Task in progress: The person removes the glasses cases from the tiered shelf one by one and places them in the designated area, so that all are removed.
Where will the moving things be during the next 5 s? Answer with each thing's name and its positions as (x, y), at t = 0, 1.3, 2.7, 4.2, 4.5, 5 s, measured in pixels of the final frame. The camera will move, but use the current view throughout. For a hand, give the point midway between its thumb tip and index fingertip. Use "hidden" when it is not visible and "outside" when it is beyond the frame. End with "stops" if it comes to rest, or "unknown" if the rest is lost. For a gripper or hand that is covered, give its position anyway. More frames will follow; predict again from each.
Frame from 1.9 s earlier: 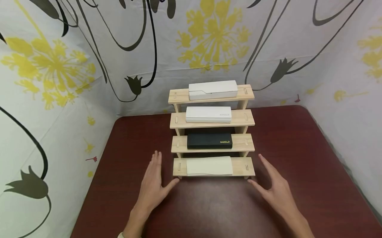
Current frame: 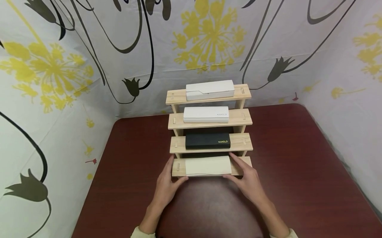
cream glasses case: (208, 166) (208, 166) (210, 166) (238, 172) (251, 171) (267, 167)
right hand: (230, 165) (227, 166) (230, 167) (261, 173) (275, 173) (293, 172)

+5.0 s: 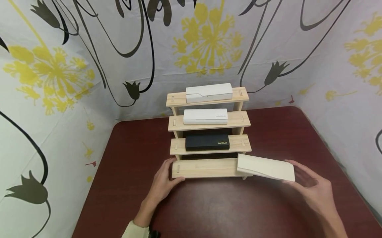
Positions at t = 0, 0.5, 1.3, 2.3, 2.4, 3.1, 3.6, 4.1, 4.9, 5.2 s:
cream glasses case: (266, 167) (271, 165) (281, 161) (276, 147) (276, 147) (274, 142) stops
right hand: (291, 172) (297, 169) (308, 166) (299, 150) (298, 149) (296, 144) (295, 143) (293, 143) (290, 144) (289, 144)

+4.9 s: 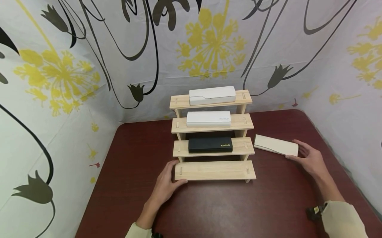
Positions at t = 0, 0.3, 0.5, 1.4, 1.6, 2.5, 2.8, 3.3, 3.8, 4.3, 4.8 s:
cream glasses case: (276, 145) (276, 145) (277, 143) (278, 137) stops
right hand: (293, 147) (293, 147) (293, 145) (297, 138) (298, 138) (302, 145) (304, 145) (298, 141) (284, 144) (268, 146) (256, 147)

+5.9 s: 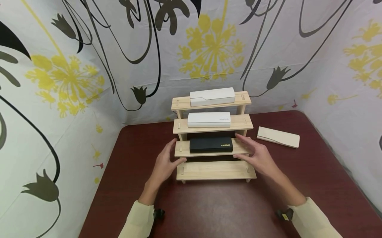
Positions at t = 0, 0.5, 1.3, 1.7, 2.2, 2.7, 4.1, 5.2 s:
black glasses case: (211, 145) (211, 145) (211, 145) (211, 144) (211, 145) (211, 145) (218, 141) (238, 142)
right hand: (238, 145) (234, 144) (230, 143) (230, 143) (230, 144) (230, 144) (237, 143) (260, 145)

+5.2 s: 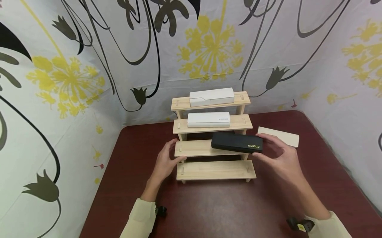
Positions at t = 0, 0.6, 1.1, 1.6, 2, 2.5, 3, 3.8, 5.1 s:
black glasses case: (237, 142) (253, 143) (266, 144) (274, 145) (276, 146) (280, 147) (280, 151) (281, 156) (278, 150)
right hand: (259, 144) (276, 146) (290, 149) (299, 150) (299, 152) (303, 154) (302, 157) (303, 160) (297, 154)

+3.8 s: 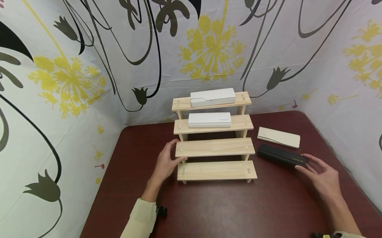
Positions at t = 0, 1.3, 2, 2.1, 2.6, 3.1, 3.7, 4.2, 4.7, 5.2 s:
cream glasses case: (279, 138) (279, 138) (278, 135) (279, 134) (278, 132) (278, 131) (278, 130) (276, 128) (274, 127) (274, 126)
black glasses case: (282, 156) (278, 150) (278, 146) (278, 146) (278, 143) (278, 142) (278, 142) (277, 139) stops
right hand: (304, 160) (298, 154) (299, 150) (299, 149) (299, 145) (299, 143) (296, 141) (296, 140) (295, 137) (294, 136)

